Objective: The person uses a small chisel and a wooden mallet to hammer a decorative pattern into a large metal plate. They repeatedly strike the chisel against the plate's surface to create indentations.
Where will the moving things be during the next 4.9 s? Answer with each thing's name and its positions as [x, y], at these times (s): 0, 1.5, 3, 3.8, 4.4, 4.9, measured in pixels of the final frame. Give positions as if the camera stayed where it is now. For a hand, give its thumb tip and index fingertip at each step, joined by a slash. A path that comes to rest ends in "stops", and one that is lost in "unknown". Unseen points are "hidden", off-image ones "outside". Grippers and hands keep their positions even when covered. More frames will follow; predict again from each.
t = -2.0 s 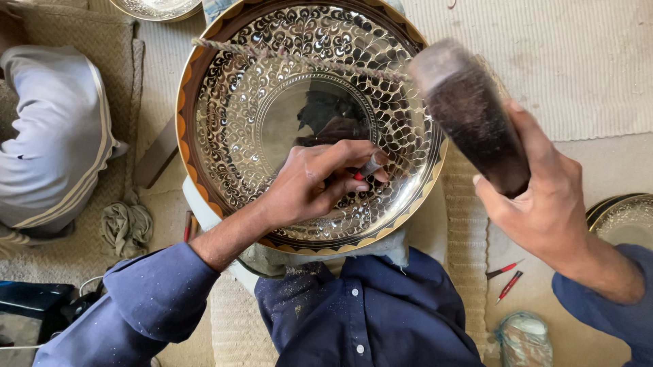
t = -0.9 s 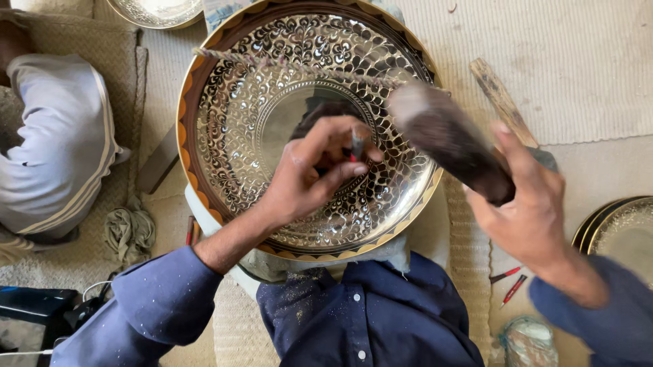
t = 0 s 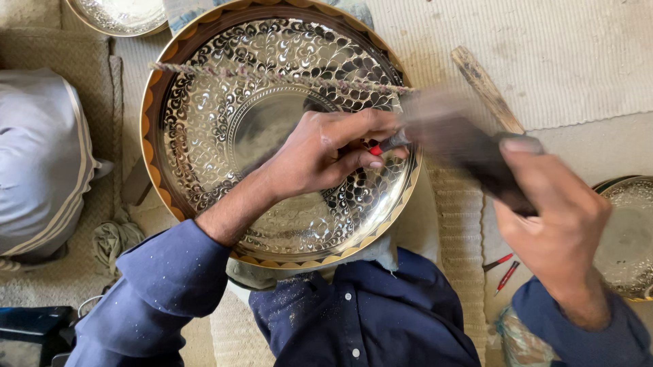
small metal chisel with red tape: [386, 145] [383, 142] [340, 141] [345, 145] [349, 151] [350, 144]
dark wooden mallet: [474, 153] [466, 128] [481, 148] [456, 111] [448, 116] [434, 71]
left hand: [378, 158]/[400, 117] [384, 157]/[398, 119] [355, 154]/[334, 122] [355, 157]/[342, 123] [355, 158]/[342, 133] [355, 158]/[346, 130]
right hand: [505, 189]/[543, 144] [528, 160]/[508, 100] [437, 202]/[471, 166] [497, 139]/[445, 80] [484, 133]/[429, 69] [488, 134]/[450, 53]

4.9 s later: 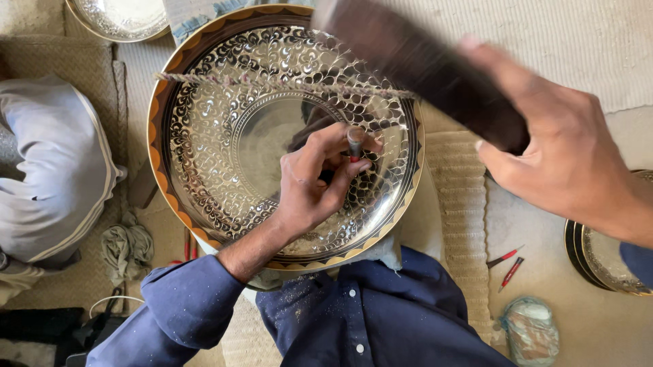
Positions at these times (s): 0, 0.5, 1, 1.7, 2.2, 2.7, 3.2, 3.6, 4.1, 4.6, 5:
small metal chisel with red tape: [355, 149] [357, 157] [346, 143] [256, 174] [294, 192] [310, 200] [310, 202] [312, 198] [313, 197] [314, 203] [315, 204]
dark wooden mallet: [439, 76] [451, 119] [443, 72] [510, 173] [494, 153] [416, 170] [399, 174] [403, 172] [391, 163] [420, 173] [425, 174]
left hand: [360, 162]/[351, 135] [364, 161]/[353, 141] [355, 156]/[340, 124] [282, 186]/[242, 157] [310, 203]/[285, 176] [317, 210]/[306, 189] [314, 209]/[301, 192] [316, 205]/[308, 186] [314, 208]/[310, 183] [316, 208]/[309, 190] [318, 204]/[310, 187]
right hand: [493, 137]/[455, 60] [497, 139]/[449, 65] [496, 128]/[487, 55] [437, 193]/[456, 188] [447, 214]/[480, 193] [445, 202]/[452, 145] [456, 177]/[404, 158] [454, 173]/[396, 152] [444, 182]/[405, 131] [468, 172]/[394, 148] [472, 170]/[395, 149]

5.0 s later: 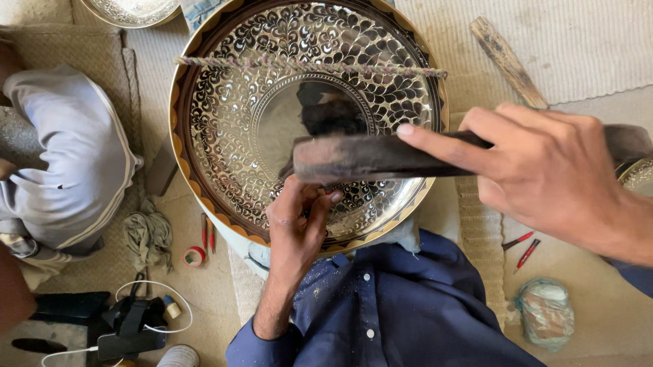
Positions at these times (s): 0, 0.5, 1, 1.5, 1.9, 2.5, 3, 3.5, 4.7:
dark wooden mallet: [444, 154] [422, 114] [430, 104] [417, 149] [412, 146] [417, 147] [409, 132] [401, 110] [458, 81]
left hand: [331, 189]/[322, 172] [329, 190]/[317, 168] [328, 197]/[313, 171] [326, 196]/[313, 171] [328, 196]/[317, 170] [328, 197]/[317, 171] [328, 197]/[321, 172] [328, 194]/[314, 170] [341, 202]/[323, 172]
right hand: [494, 148]/[413, 129] [478, 155]/[463, 92] [482, 144]/[478, 77] [467, 158]/[407, 123] [463, 153]/[413, 118] [478, 155]/[414, 119] [479, 160]/[427, 99] [465, 151]/[431, 82] [471, 163]/[471, 86]

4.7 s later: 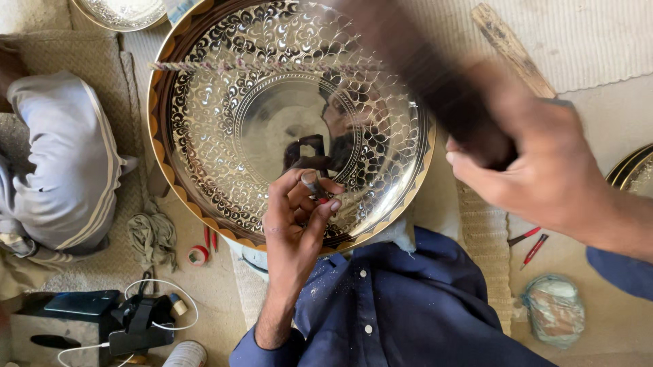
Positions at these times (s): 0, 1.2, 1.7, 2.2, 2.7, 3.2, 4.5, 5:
dark wooden mallet: [434, 76] [399, 114] [433, 150] [432, 149] [413, 100] [397, 105] [433, 148] [393, 115]
right hand: [454, 160]/[443, 82] [468, 160]/[405, 102] [471, 156]/[407, 114] [475, 152]/[402, 112] [471, 133]/[469, 53] [451, 152]/[394, 102] [471, 160]/[407, 103] [463, 160]/[399, 98]

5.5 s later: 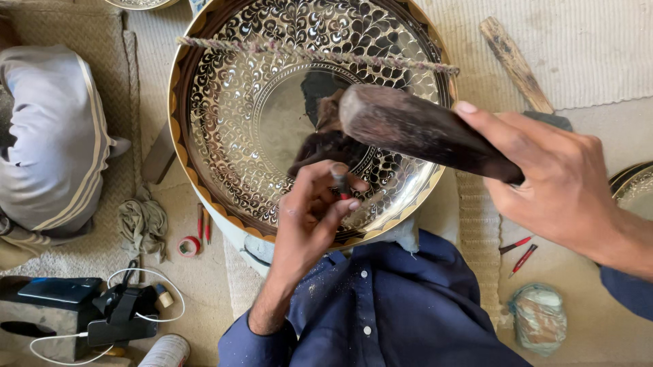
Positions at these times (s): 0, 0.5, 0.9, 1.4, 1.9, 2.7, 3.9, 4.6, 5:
small metal chisel with red tape: [342, 183] [358, 184] [360, 189] [355, 186] [357, 183] [358, 183] [342, 184] stops
dark wooden mallet: [434, 134] [588, 104] [474, 177] [443, 160] [439, 139] [445, 141] [463, 155] stops
left hand: [349, 199]/[342, 168] [361, 204]/[358, 165] [363, 211]/[358, 173] [359, 202]/[352, 169] [361, 202]/[357, 167] [362, 202]/[359, 166] [356, 194]/[341, 165] stops
right hand: [488, 164]/[464, 108] [501, 169]/[543, 120] [494, 191]/[464, 137] [490, 182]/[450, 124] [483, 186]/[468, 110] [489, 193]/[467, 117] [495, 164]/[441, 117] [497, 164]/[432, 109] [500, 166]/[437, 110]

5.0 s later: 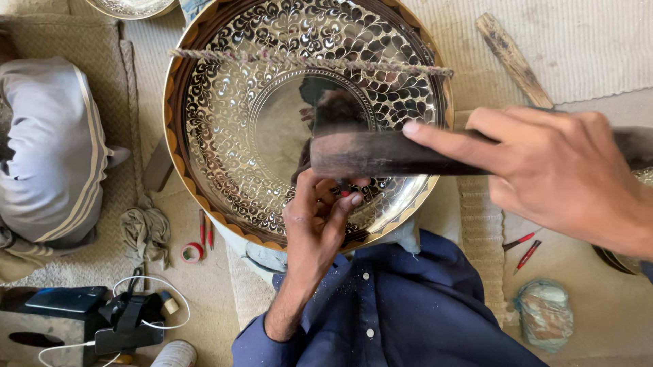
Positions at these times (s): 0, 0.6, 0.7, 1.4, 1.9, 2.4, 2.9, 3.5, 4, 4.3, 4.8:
small metal chisel with red tape: [344, 187] [345, 186] [343, 180] [303, 183] [375, 225] [376, 236] [381, 225] [381, 226] [381, 227] [382, 228] [324, 146]
dark wooden mallet: [459, 152] [456, 150] [424, 107] [540, 192] [525, 225] [494, 259] [487, 232] [501, 214] [477, 222] [497, 212] [549, 224]
left hand: [352, 196]/[338, 169] [354, 192]/[343, 171] [353, 194]/[340, 164] [318, 203]/[304, 165] [366, 240]/[400, 217] [361, 250]/[398, 237] [370, 243]/[407, 217] [369, 241]/[407, 220] [366, 241]/[405, 219] [365, 242]/[402, 225] [332, 163]/[333, 132]
right hand: [498, 164]/[432, 109] [493, 156]/[426, 111] [492, 159]/[431, 97] [453, 207]/[492, 174] [462, 258]/[487, 245] [477, 263]/[501, 258] [478, 254]/[508, 235] [488, 252]/[516, 205] [497, 246]/[507, 202] [493, 248]/[519, 196] [473, 238]/[525, 206]

